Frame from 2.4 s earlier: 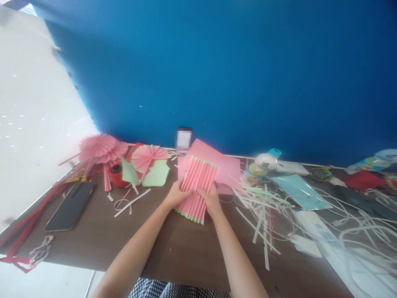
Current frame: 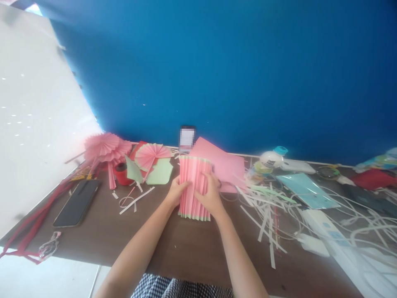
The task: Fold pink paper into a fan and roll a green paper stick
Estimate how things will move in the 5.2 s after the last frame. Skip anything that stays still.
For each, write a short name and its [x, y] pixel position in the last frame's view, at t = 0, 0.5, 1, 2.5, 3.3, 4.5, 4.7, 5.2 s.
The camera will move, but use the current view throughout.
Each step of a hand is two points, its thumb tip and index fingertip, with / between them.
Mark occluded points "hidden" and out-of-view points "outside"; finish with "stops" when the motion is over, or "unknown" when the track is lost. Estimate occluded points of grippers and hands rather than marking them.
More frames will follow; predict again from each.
pleated pink paper fan with green edges: [195, 189] [190, 182] [191, 184] [196, 200] [198, 217] [206, 206] [204, 206] [207, 201]
left hand: [191, 180]/[191, 174] [187, 177]/[188, 171] [189, 179]/[185, 168] [197, 193]/[202, 189] [201, 202]/[207, 219] [201, 221]/[197, 221] [198, 224]/[195, 223] [191, 215]/[188, 215]
right hand: [197, 188]/[201, 173] [195, 186]/[201, 177] [200, 185]/[204, 174] [196, 206]/[196, 192] [207, 208]/[205, 188] [221, 193]/[222, 187] [225, 187]/[224, 181] [231, 187]/[233, 184]

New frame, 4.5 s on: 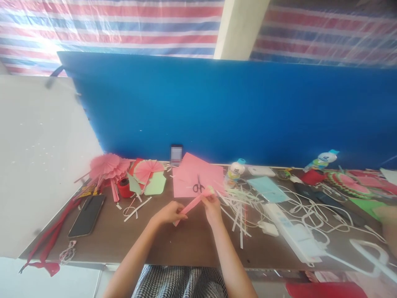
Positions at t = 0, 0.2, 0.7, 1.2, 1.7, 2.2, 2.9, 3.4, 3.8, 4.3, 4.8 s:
pleated pink paper fan with green edges: [191, 206] [191, 207] [192, 203] [194, 201] [188, 206] [186, 215] [187, 222] [196, 210] [197, 205] [197, 203] [199, 202]
left hand: [188, 217]/[186, 218] [186, 220]/[184, 220] [181, 214]/[179, 216] [176, 207]/[176, 209] [183, 196]/[187, 204] [188, 203]/[188, 202] [189, 203]/[189, 202] [194, 205]/[193, 201] [195, 206]/[196, 200] [194, 206]/[195, 201] [195, 209]/[198, 198]
right hand: [201, 195]/[203, 191] [204, 191]/[204, 187] [209, 190]/[210, 189] [213, 195]/[217, 191] [194, 221]/[190, 221] [197, 219]/[190, 206] [190, 223]/[185, 220] [193, 214]/[192, 218] [193, 213]/[193, 217] [194, 211]/[194, 215] [197, 208]/[195, 203]

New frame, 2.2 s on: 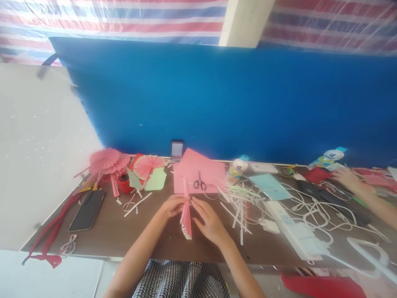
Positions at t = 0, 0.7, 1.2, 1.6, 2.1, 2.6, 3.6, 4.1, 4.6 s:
pleated pink paper fan with green edges: [186, 212] [187, 219] [197, 207] [198, 202] [198, 201] [199, 199] [195, 200] [186, 203] [186, 208]
left hand: [189, 199]/[189, 199] [190, 200]/[189, 199] [195, 202]/[194, 198] [196, 203]/[197, 197] [194, 204]/[196, 198] [196, 206]/[199, 196] [190, 207]/[192, 197] [183, 195]/[182, 189] [186, 200]/[187, 194]
right hand: [197, 216]/[191, 203] [190, 220]/[186, 217] [194, 211]/[193, 215] [194, 211]/[194, 214] [195, 208]/[194, 212] [198, 205]/[196, 200] [200, 203]/[206, 193] [196, 214]/[198, 202] [189, 208]/[183, 206]

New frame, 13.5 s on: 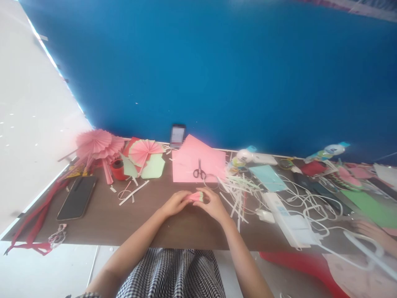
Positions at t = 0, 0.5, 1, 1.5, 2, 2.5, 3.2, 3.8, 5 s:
pleated pink paper fan with green edges: [196, 197] [196, 198] [193, 196] [194, 196] [193, 197] [193, 197] [183, 196] [186, 192] [192, 199]
left hand: [191, 200]/[193, 196] [191, 199]/[193, 199] [189, 200]/[188, 195] [186, 199]/[187, 191] [185, 197]/[185, 193] [187, 196]/[188, 192] [185, 183]/[190, 187] [190, 194]/[191, 192] [191, 201]/[193, 201]
right hand: [195, 202]/[196, 189] [197, 202]/[196, 199] [203, 198]/[201, 201] [203, 199]/[201, 201] [202, 201]/[200, 201] [201, 201]/[200, 200] [197, 191]/[195, 187] [191, 189]/[189, 184] [195, 199]/[196, 203]

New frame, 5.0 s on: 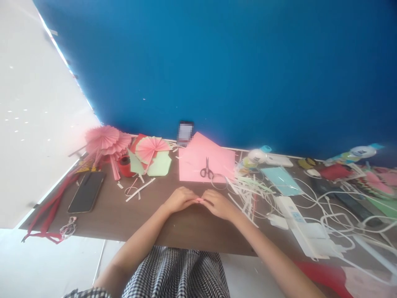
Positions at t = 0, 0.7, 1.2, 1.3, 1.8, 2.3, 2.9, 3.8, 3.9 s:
pleated pink paper fan with green edges: [199, 200] [198, 201] [199, 196] [199, 198] [198, 201] [231, 162] [194, 178] [192, 183] [192, 183]
left hand: [199, 202]/[200, 201] [197, 202]/[200, 201] [192, 196]/[194, 196] [192, 199]/[195, 196] [193, 200]/[193, 200] [183, 185]/[184, 184] [178, 180]/[179, 180] [206, 168]/[207, 164] [211, 170]/[210, 164]
right hand: [202, 200]/[204, 205] [202, 201]/[200, 202] [205, 200]/[202, 194] [205, 200]/[201, 197] [208, 202]/[204, 206] [251, 178]/[243, 177] [199, 186]/[200, 179] [224, 189]/[220, 185] [225, 188]/[224, 185]

